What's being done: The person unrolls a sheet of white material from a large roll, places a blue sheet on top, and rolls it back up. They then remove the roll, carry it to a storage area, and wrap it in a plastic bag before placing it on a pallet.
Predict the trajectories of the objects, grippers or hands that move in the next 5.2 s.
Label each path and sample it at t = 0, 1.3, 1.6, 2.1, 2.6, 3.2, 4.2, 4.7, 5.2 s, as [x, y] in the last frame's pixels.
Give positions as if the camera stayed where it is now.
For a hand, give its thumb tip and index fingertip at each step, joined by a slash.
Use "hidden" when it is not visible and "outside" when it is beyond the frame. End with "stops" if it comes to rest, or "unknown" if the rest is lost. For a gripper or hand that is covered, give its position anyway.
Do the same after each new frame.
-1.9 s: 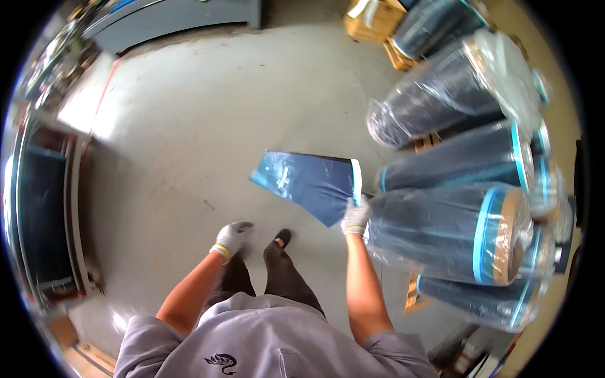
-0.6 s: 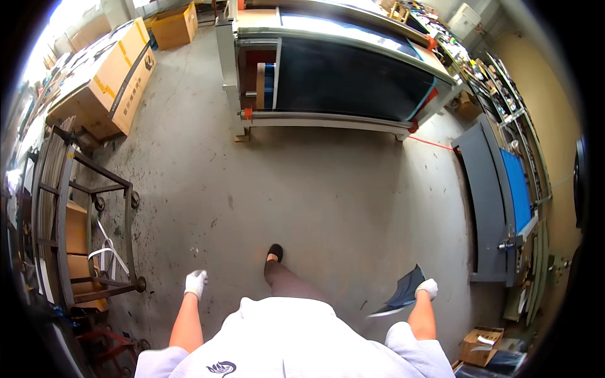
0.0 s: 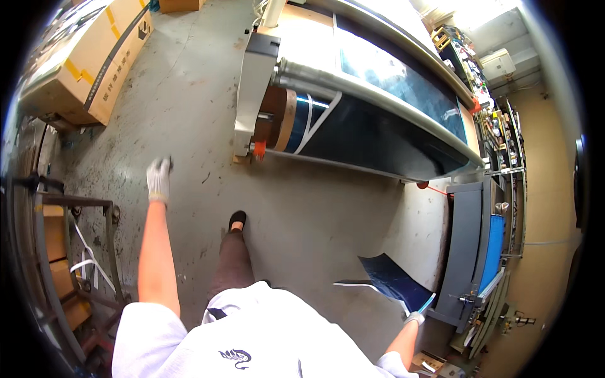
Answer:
large dark blue roll with white backing: [354, 137] [354, 137] [352, 141] [346, 138] [348, 129] [352, 136] [371, 151] stops
wide blue film sheet: [395, 281] [389, 248] [391, 254] [394, 254] [389, 260] [389, 265] [415, 329] [455, 307] [533, 266]
narrow dark strip with white backing: [364, 285] [357, 246] [365, 256] [365, 256] [364, 260] [364, 265] [384, 311] [419, 312] [481, 267]
left hand: [168, 160]/[170, 164] [288, 129]/[282, 128] [295, 114]/[288, 115] [282, 149]/[276, 147] [338, 125]/[330, 113] [339, 180]/[333, 177] [316, 228]/[317, 227] [308, 230]/[308, 230] [301, 261]/[302, 259]
right hand: [416, 313]/[416, 310] [409, 307]/[409, 302] [418, 310]/[415, 306] [423, 302]/[421, 298] [422, 296]/[419, 293] [421, 302]/[419, 299] [400, 365]/[399, 367] [425, 368]/[426, 365] [521, 345]/[522, 341]

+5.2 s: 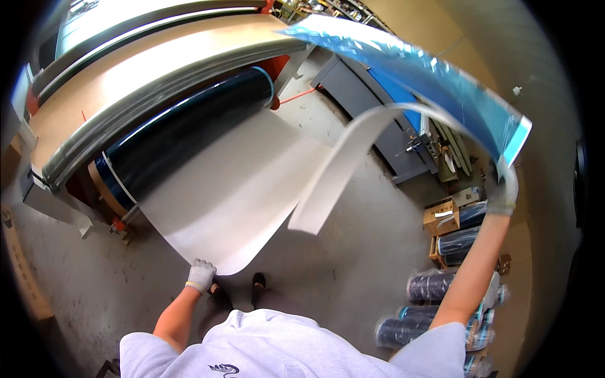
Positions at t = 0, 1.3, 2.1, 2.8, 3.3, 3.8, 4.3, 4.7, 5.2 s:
large dark blue roll with white backing: [187, 130] [197, 130] [224, 141] [251, 153] [238, 154] [246, 159] [229, 152] [230, 151] [191, 133]
wide blue film sheet: [425, 74] [334, 211] [333, 219] [297, 198] [282, 212] [275, 209] [274, 204] [274, 200] [249, 211]
narrow dark strip with white backing: [364, 128] [280, 211] [270, 211] [230, 198] [226, 199] [302, 251] [267, 233] stops
left hand: [211, 276]/[210, 274] [229, 287]/[227, 284] [254, 299]/[251, 297] [280, 318]/[277, 313] [282, 327]/[281, 322] [278, 330]/[276, 327] [294, 251]/[287, 235] [288, 239]/[289, 235] [190, 243]/[198, 236]
right hand: [503, 158]/[499, 151] [385, 268]/[386, 263] [373, 265]/[373, 262] [335, 228]/[332, 221] [326, 254]/[329, 255] [319, 259]/[319, 256] [320, 265]/[319, 258] [320, 268]/[326, 256] [326, 267]/[335, 258]

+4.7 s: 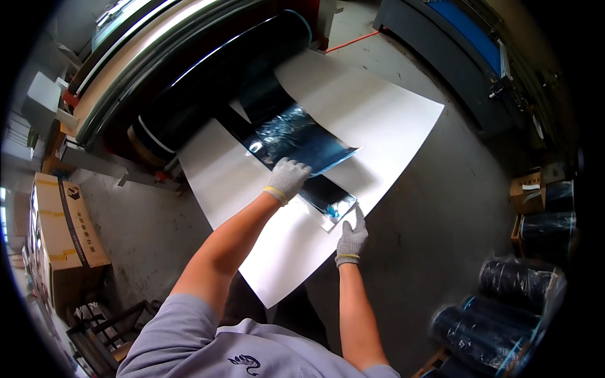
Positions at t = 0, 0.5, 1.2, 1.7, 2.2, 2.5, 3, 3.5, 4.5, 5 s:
large dark blue roll with white backing: [216, 80] [198, 77] [197, 83] [204, 99] [201, 94] [203, 92] [201, 92] [190, 93] [196, 98] [200, 100]
wide blue film sheet: [288, 130] [262, 146] [235, 119] [242, 118] [247, 118] [258, 128] [250, 126] [239, 115] hidden hidden
left hand: [302, 178]/[305, 173] [194, 179]/[201, 172] [184, 178]/[186, 183] [194, 182]/[192, 183] [196, 172]/[198, 175] [192, 175]/[196, 177] [195, 176]/[198, 179] [167, 162]/[170, 163] [167, 170]/[165, 173] [155, 158]/[157, 159]
right hand: [344, 223]/[357, 208] [355, 224]/[370, 212] [361, 237]/[367, 229] [367, 241]/[378, 239] [369, 257]/[378, 251] [373, 256]/[384, 255] [365, 250]/[387, 254] [348, 224]/[356, 228] [319, 189]/[322, 192] [278, 170]/[279, 173]

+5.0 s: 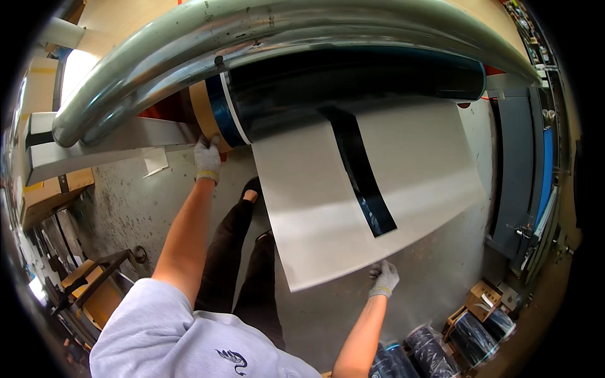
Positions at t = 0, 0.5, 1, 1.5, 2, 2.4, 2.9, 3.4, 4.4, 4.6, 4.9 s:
large dark blue roll with white backing: [336, 83] [328, 84] [333, 91] [390, 82] [419, 72] [415, 68] [438, 72] [454, 72] stops
left hand: [215, 134]/[215, 131] [198, 95]/[203, 92] [217, 149]/[215, 149] [288, 73]/[277, 54] [363, 86]/[363, 42] [361, 96]/[363, 47] [411, 66]/[412, 34] [421, 73]/[421, 40] [422, 86]/[423, 50] [423, 93]/[429, 58] [427, 96]/[436, 64]
right hand: [384, 260]/[382, 261] [358, 242]/[354, 242] [327, 151]/[330, 145] [338, 90]/[350, 69] [423, 69]/[424, 51] [434, 64]/[430, 49] [462, 69]/[459, 66] [478, 80]/[473, 82] [477, 82]/[472, 83] [474, 87]/[469, 89] [473, 92]/[469, 90]

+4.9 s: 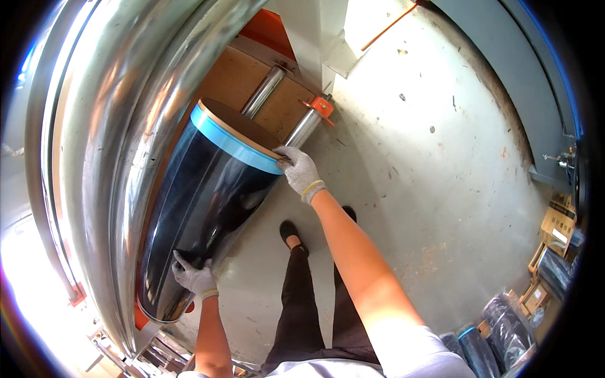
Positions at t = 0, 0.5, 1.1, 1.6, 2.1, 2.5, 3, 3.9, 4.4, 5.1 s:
left hand: [207, 262]/[172, 252] [217, 269]/[187, 264] [193, 265]/[156, 241] [213, 266]/[180, 261] [187, 262]/[152, 241] [189, 262]/[153, 241] [197, 269]/[162, 252] [192, 269]/[158, 247] [192, 268]/[158, 247] [181, 263]/[150, 236]
right hand: [274, 159]/[277, 152] [254, 158]/[255, 154] [283, 167]/[298, 146] [225, 204]/[206, 188] [230, 206]/[212, 189] [234, 141]/[245, 143] [259, 157]/[264, 157] [262, 156]/[269, 158] [245, 155]/[254, 142] [287, 169]/[294, 152]

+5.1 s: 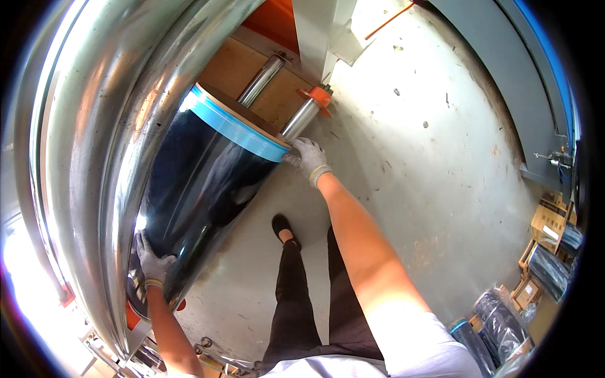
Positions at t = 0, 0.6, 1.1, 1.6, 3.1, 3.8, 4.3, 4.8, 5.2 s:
large dark blue roll with white backing: [199, 198] [191, 244] [169, 285] [162, 281] stops
left hand: [174, 258]/[142, 230] [202, 257]/[168, 244] [154, 299]/[142, 300] [146, 304]/[149, 302] [268, 367]/[269, 364] [215, 364]/[217, 360] [223, 365]/[224, 362] [239, 366]/[241, 364] outside
right hand: [284, 158]/[291, 141] [212, 244]/[196, 232] [182, 267]/[161, 241] [175, 264]/[157, 238] [194, 347]/[192, 344] [134, 370]/[134, 368] [115, 356]/[114, 351] outside outside

